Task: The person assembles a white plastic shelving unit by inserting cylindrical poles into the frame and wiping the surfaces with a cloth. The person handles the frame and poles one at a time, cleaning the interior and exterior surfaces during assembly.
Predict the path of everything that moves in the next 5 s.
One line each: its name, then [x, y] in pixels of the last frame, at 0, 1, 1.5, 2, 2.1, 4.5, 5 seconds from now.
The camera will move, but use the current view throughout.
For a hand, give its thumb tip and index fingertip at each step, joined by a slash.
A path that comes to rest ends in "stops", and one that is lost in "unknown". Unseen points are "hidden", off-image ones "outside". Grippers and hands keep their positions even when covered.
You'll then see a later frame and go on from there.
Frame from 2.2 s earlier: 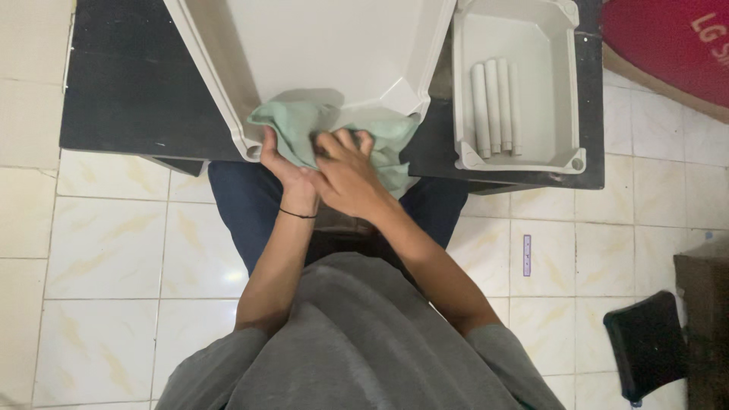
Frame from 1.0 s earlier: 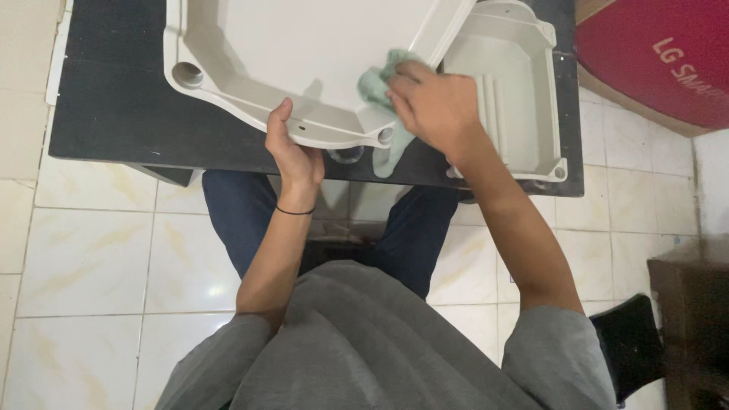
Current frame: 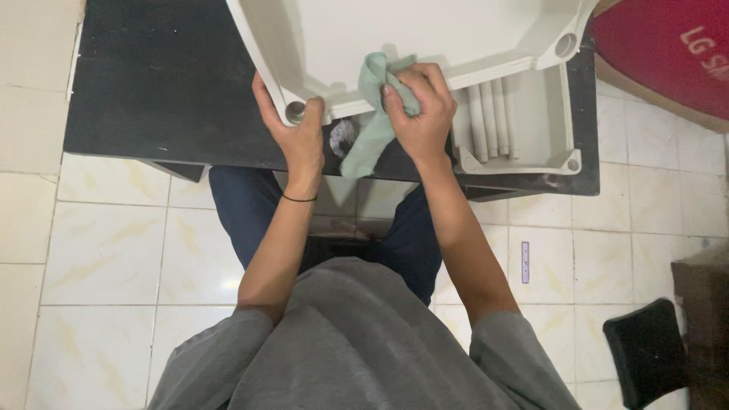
white plastic shelving unit: [399, 48] [368, 78] [360, 75] [350, 80] [341, 79] [376, 40] [368, 26]
green cloth: [376, 108] [408, 146] [350, 153] [354, 159] [361, 166] hidden [326, 110]
left hand: [314, 96]/[268, 58] [267, 122]/[279, 95] [250, 129]/[263, 102] [241, 122]/[258, 93] [236, 123]/[253, 94] [275, 118]/[279, 108] [275, 120]/[277, 104]
right hand: [388, 86]/[397, 77] [407, 115]/[415, 115] [343, 126]/[346, 120] [367, 159]/[365, 142] [388, 161]/[389, 134] unknown

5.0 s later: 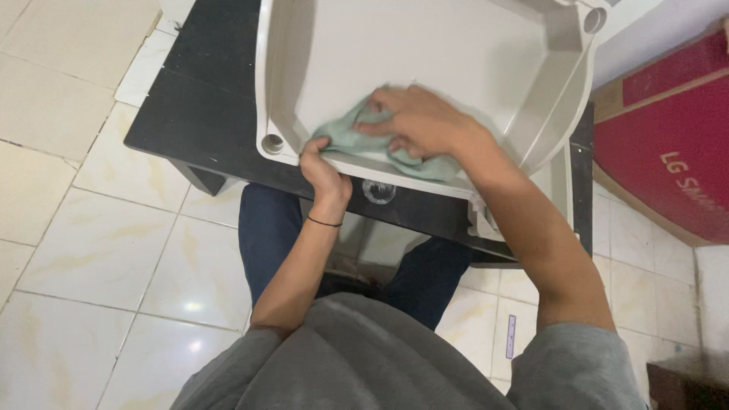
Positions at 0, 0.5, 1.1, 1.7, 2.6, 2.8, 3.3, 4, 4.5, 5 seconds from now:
green cloth: [376, 139] [322, 102] [329, 91] [378, 87] [360, 65] [436, 53] [399, 71] [405, 68] [411, 107] [438, 120]
left hand: [322, 141]/[326, 128] [319, 135]/[328, 133] [299, 128]/[313, 114] [321, 114]/[324, 102] [315, 108]/[319, 96] [320, 104]/[318, 92] [321, 105]/[317, 92] [319, 108]/[317, 96] [342, 108]/[355, 101] [360, 119]/[385, 105]
right hand: [392, 137]/[354, 119] [332, 118]/[341, 99] [361, 105]/[349, 80] [395, 122]/[373, 81] [386, 63]/[381, 23] [468, 52]/[480, 39] [413, 66]/[436, 27] [426, 63]/[461, 29] [414, 121]/[446, 103] [457, 152]/[464, 147]

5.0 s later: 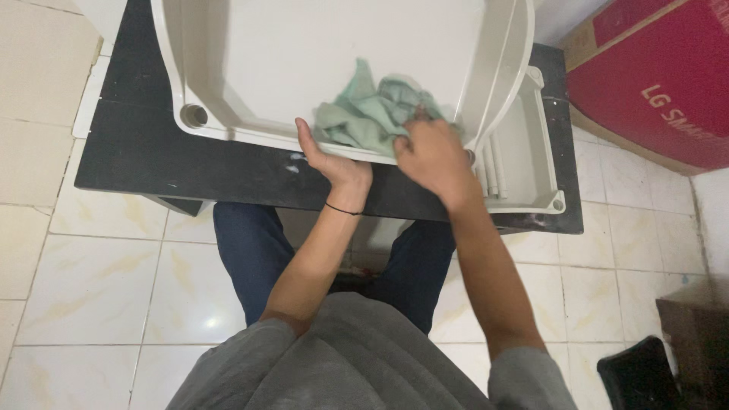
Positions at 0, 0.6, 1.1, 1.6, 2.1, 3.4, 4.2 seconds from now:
white plastic shelving unit: [342, 66] [332, 65] [316, 64] [277, 67] [339, 97] [326, 110] [326, 101]
green cloth: [374, 112] [384, 160] [402, 150] [450, 88] [446, 153] [338, 142] [311, 179]
left hand: [298, 126]/[322, 105] [291, 120]/[316, 100] [280, 115]/[297, 99] [256, 116]/[267, 103] [289, 103]/[275, 76] [267, 159]/[287, 137] [258, 144]/[274, 132]
right hand: [400, 139]/[407, 133] [413, 183]/[411, 161] [437, 179]/[407, 151] [441, 104]/[467, 49] [429, 157]/[436, 145] [347, 183]/[346, 151] [340, 218]/[319, 180]

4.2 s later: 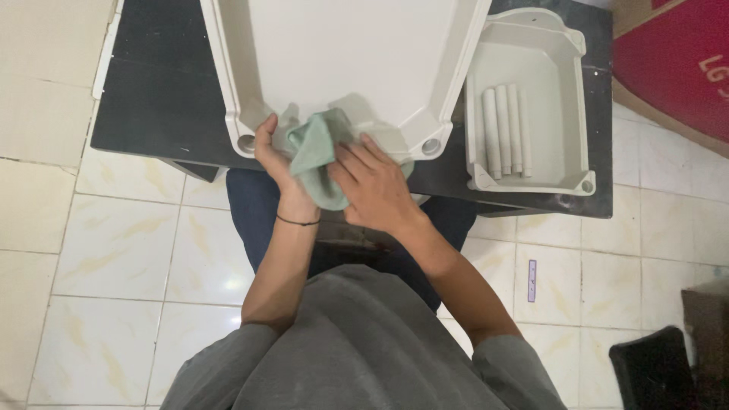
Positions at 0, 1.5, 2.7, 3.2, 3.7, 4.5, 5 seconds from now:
white plastic shelving unit: [342, 68] [275, 68] [369, 65] [378, 59] [322, 51] [345, 29] [345, 29]
green cloth: [322, 154] [391, 96] [447, 82] [416, 70] [545, 138] [439, 148] [473, 133]
white cylindrical pole: [491, 132] [491, 132] [491, 132] [491, 132] [491, 132] [491, 132] [489, 107]
left hand: [268, 114]/[286, 101] [190, 99]/[216, 64] [241, 38]/outside [338, 21]/outside outside [425, 190]/[436, 159] [452, 168]/[459, 166]
right hand: [352, 196]/[331, 156] [435, 58]/[406, 55] [451, 103]/[429, 49] [388, 88]/[375, 78] [498, 133]/[517, 125] [435, 159]/[439, 135] [482, 141]/[489, 123]

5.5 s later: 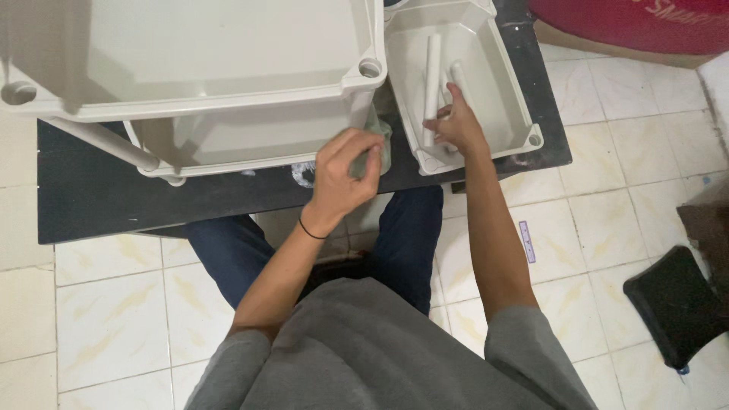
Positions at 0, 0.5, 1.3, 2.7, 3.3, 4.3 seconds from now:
white plastic shelving unit: [205, 80] [208, 84] [203, 63] [222, 102] [215, 97] [206, 109]
white cylindrical pole: [432, 89] [411, 49] [432, 57] [429, 190] [430, 160] [442, 134]
left hand: [374, 147]/[380, 140] [398, 115]/[356, 84] [390, 167]/[368, 134] [368, 151]/[360, 122] [399, 162]/[396, 134] [390, 158]/[390, 138]
right hand: [425, 126]/[447, 82] [405, 68]/[427, 0] [381, 158]/[365, 84] [396, 207]/[391, 214] [385, 169]/[380, 169] [390, 126]/[392, 129]

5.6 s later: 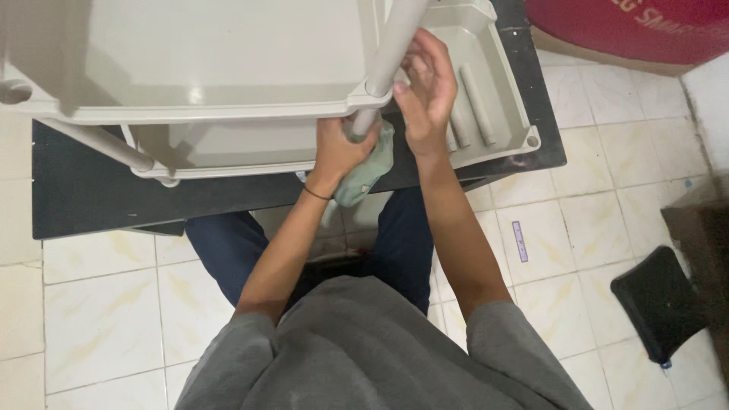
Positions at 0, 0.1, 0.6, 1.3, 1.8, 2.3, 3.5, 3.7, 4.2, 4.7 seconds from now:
white plastic shelving unit: [211, 80] [216, 68] [216, 68] [216, 68] [210, 65] [246, 69] [235, 75] stops
green cloth: [368, 169] [368, 169] [368, 169] [368, 169] [368, 169] [368, 169] [368, 169] [368, 169] [368, 169] [395, 140]
white cylindrical pole: [438, 88] [438, 88] [438, 88] [438, 88] [438, 88] [438, 88] [438, 88] [429, 89] [414, 92] [379, 104]
left hand: [375, 128]/[360, 115] [371, 151]/[358, 154] [439, 139]/[440, 117] [388, 141]/[371, 136] [338, 140]/[324, 124] [236, 150]/[215, 132] [297, 181]/[291, 180] [352, 185]/[352, 177] [394, 154]/[390, 135] [373, 154]/[374, 142]
right hand: [399, 79]/[412, 31] [446, 82]/[455, 48] [447, 115]/[446, 103] [417, 69]/[436, 21] [371, 37]/[352, 26] unknown

